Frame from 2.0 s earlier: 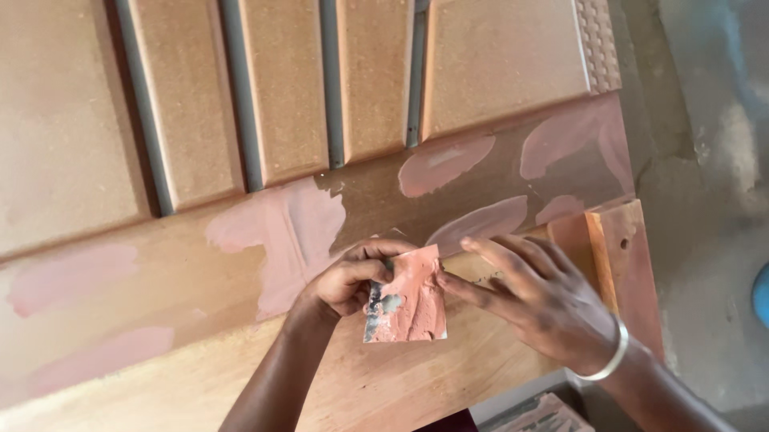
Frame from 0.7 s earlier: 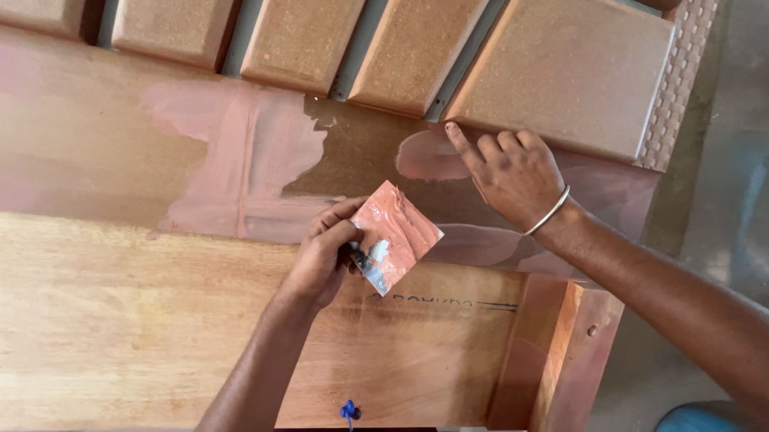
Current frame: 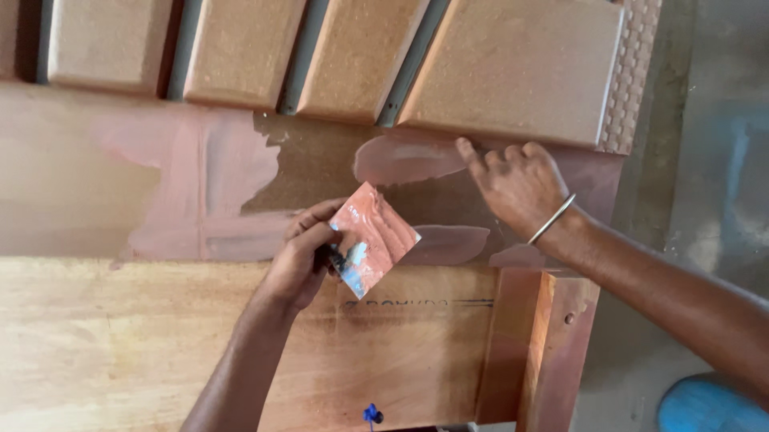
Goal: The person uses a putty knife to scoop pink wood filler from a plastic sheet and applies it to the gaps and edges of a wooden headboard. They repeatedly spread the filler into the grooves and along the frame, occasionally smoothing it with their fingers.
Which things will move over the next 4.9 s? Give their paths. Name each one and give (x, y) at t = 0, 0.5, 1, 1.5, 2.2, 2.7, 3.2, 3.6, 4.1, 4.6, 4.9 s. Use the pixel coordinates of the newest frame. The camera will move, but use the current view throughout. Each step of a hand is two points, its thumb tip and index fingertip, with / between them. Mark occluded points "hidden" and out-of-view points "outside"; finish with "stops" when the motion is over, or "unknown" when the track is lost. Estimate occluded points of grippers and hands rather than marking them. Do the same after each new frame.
flat metal putty scraper coated in pink filler: (370, 240) (378, 251) (422, 256) (484, 321) (392, 296) (310, 207) (279, 170) (282, 166) (284, 169) (260, 162) (265, 169)
left hand: (340, 228)/(362, 205) (350, 242)/(372, 216) (395, 242)/(424, 223) (461, 293)/(490, 274) (371, 276)/(414, 260) (298, 175)/(322, 176) (250, 150)/(282, 143) (253, 149)/(290, 139) (254, 155)/(290, 142) (229, 148)/(268, 132) (231, 152)/(267, 137)
right hand: (484, 173)/(454, 134) (476, 172)/(431, 141) (627, 207)/(598, 170) (556, 339)/(544, 281) (477, 312)/(452, 280) (363, 257)/(341, 220) (397, 135)/(405, 108) (359, 136)/(377, 108) (421, 135)/(441, 105) (387, 117)/(401, 93) (384, 122)/(403, 95)

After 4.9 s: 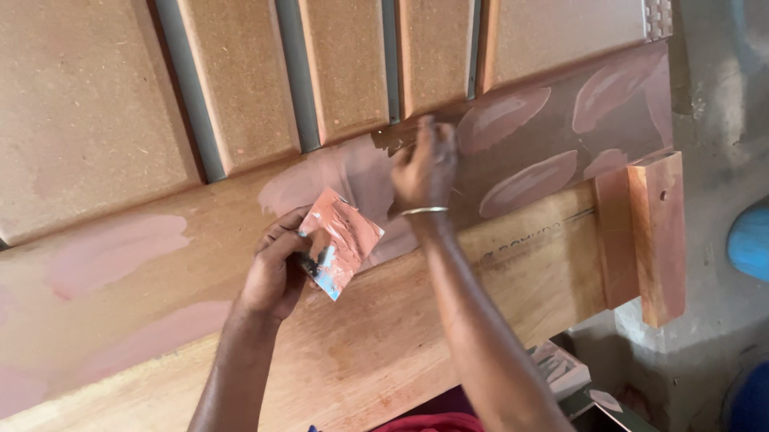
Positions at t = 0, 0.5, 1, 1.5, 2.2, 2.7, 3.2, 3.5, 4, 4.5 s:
flat metal putty scraper coated in pink filler: (338, 242) (334, 237) (314, 251) (356, 283) (364, 235) (364, 260) (374, 261) (381, 260) (376, 256) (406, 290)
left hand: (304, 241)/(326, 212) (301, 237)/(327, 208) (284, 250)/(305, 220) (328, 267)/(357, 237) (334, 222)/(347, 210) (330, 263)/(345, 240) (338, 261)/(354, 237) (347, 262)/(361, 235) (344, 261)/(360, 235) (379, 283)/(400, 249)
right hand: (414, 150)/(425, 119) (377, 162)/(390, 130) (375, 154)/(385, 124) (405, 264)/(363, 240) (445, 263)/(398, 252) (410, 156)/(359, 137) (452, 148)/(411, 124) (405, 146)/(358, 121) (439, 134)/(392, 117) (492, 266)/(435, 259)

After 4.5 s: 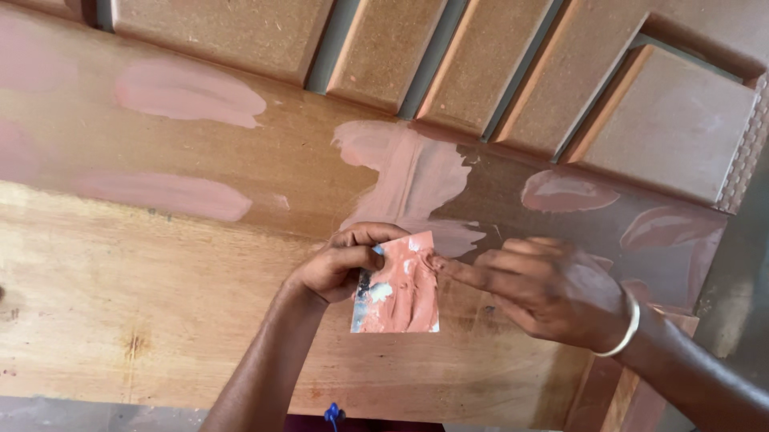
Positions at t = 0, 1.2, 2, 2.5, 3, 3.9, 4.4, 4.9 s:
flat metal putty scraper coated in pink filler: (398, 287) (307, 231) (218, 144) (194, 123) (192, 117) (151, 212) (140, 191) (147, 191)
left hand: (376, 268)/(410, 245) (294, 195)/(320, 192) (182, 118)/(218, 109) (159, 101)/(204, 92) (154, 96)/(201, 82) (130, 180)/(187, 168) (130, 166)/(179, 149) (121, 160)/(175, 147)
right hand: (493, 297)/(443, 261) (366, 267)/(322, 226) (331, 118)/(370, 95) (325, 105)/(367, 79) (292, 87)/(318, 81) (190, 225)/(138, 143) (188, 236)/(147, 205) (267, 94)/(280, 75)

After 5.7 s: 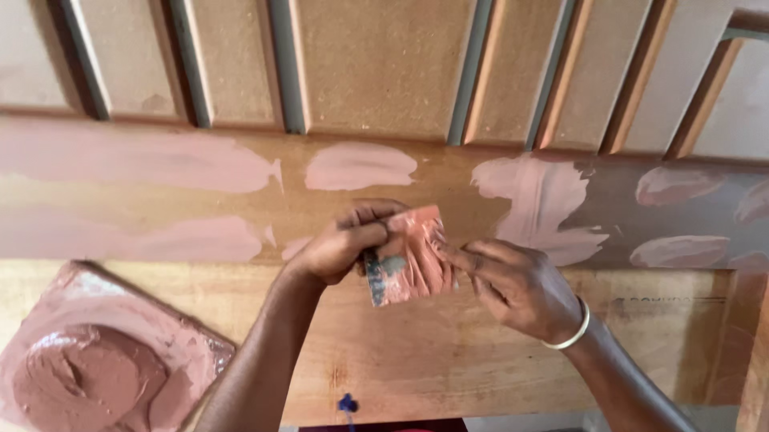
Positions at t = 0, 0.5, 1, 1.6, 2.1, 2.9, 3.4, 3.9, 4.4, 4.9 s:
flat metal putty scraper coated in pink filler: (407, 256) (329, 201) (303, 193) (286, 178) (248, 150) (260, 252) (324, 259) (307, 214) (307, 220) (306, 222)
left hand: (391, 229)/(412, 216) (298, 188)/(323, 172) (277, 179)/(308, 165) (259, 162)/(290, 151) (219, 139)/(254, 123) (241, 228)/(283, 216) (300, 233)/(330, 217) (277, 211)/(294, 189) (275, 218)/(294, 193) (274, 217)/(294, 196)
right hand: (477, 284)/(439, 250) (420, 179)/(426, 155) (411, 154)/(432, 132) (407, 153)/(442, 133) (397, 172)/(431, 149) (317, 276)/(268, 226) (369, 269)/(331, 232) (376, 189)/(344, 159) (366, 139)/(320, 111) (419, 162)/(384, 125)

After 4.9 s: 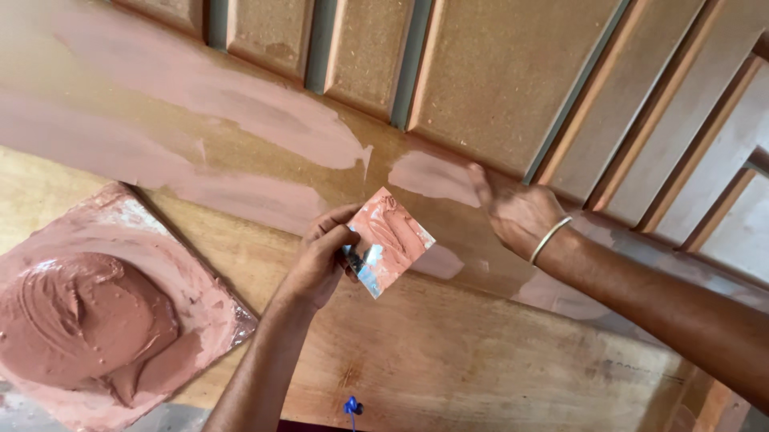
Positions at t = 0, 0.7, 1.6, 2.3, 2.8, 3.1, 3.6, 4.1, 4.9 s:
flat metal putty scraper coated in pink filler: (386, 241) (396, 243) (412, 304) (222, 184) (157, 175) (139, 163) (84, 119) (88, 102) (32, 135)
left hand: (353, 228)/(376, 210) (367, 231)/(390, 217) (388, 279)/(427, 260) (179, 166)/(217, 146) (119, 141)/(168, 137) (105, 132)/(159, 127) (62, 84)/(117, 86) (61, 65)/(127, 77) (48, 95)/(114, 108)
right hand: (497, 202)/(475, 158) (519, 202)/(490, 164) (485, 358)/(452, 310) (332, 219)/(325, 193) (320, 118)/(368, 106) (308, 110)/(366, 116) (331, 137)/(379, 139) (308, 104)/(351, 118) (48, 171)/(43, 87)

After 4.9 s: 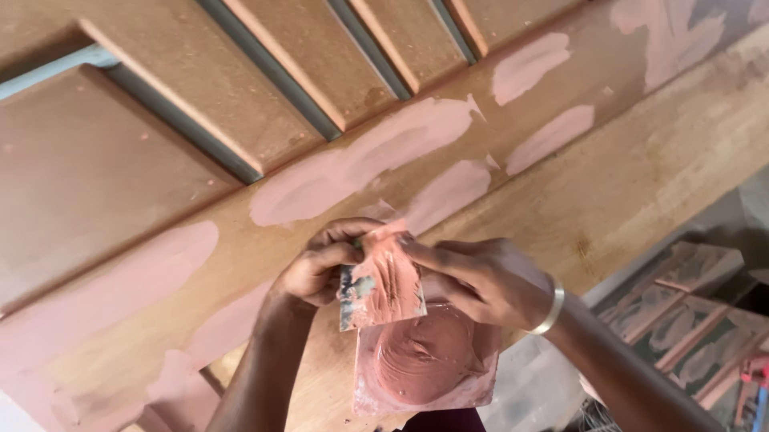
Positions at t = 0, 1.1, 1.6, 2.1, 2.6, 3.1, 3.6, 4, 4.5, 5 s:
flat metal putty scraper coated in pink filler: (382, 282) (379, 267) (347, 214) (328, 212) (322, 219) (310, 227) (352, 277) (390, 305) (441, 313) (379, 354)
left hand: (357, 255)/(389, 224) (360, 245)/(390, 222) (318, 196)/(339, 187) (297, 208)/(323, 188) (291, 212)/(320, 187) (280, 222)/(309, 194) (321, 263)/(354, 234) (361, 289)/(396, 256) (409, 312)/(437, 271) (351, 342)/(383, 306)
right hand: (444, 281)/(411, 240) (435, 279)/(407, 245) (410, 150)/(415, 110) (357, 148)/(376, 110) (374, 144)/(397, 113) (395, 135)/(406, 96) (407, 270)/(358, 217) (447, 327)/(405, 286) (511, 288)/(475, 265) (472, 366)/(427, 349)

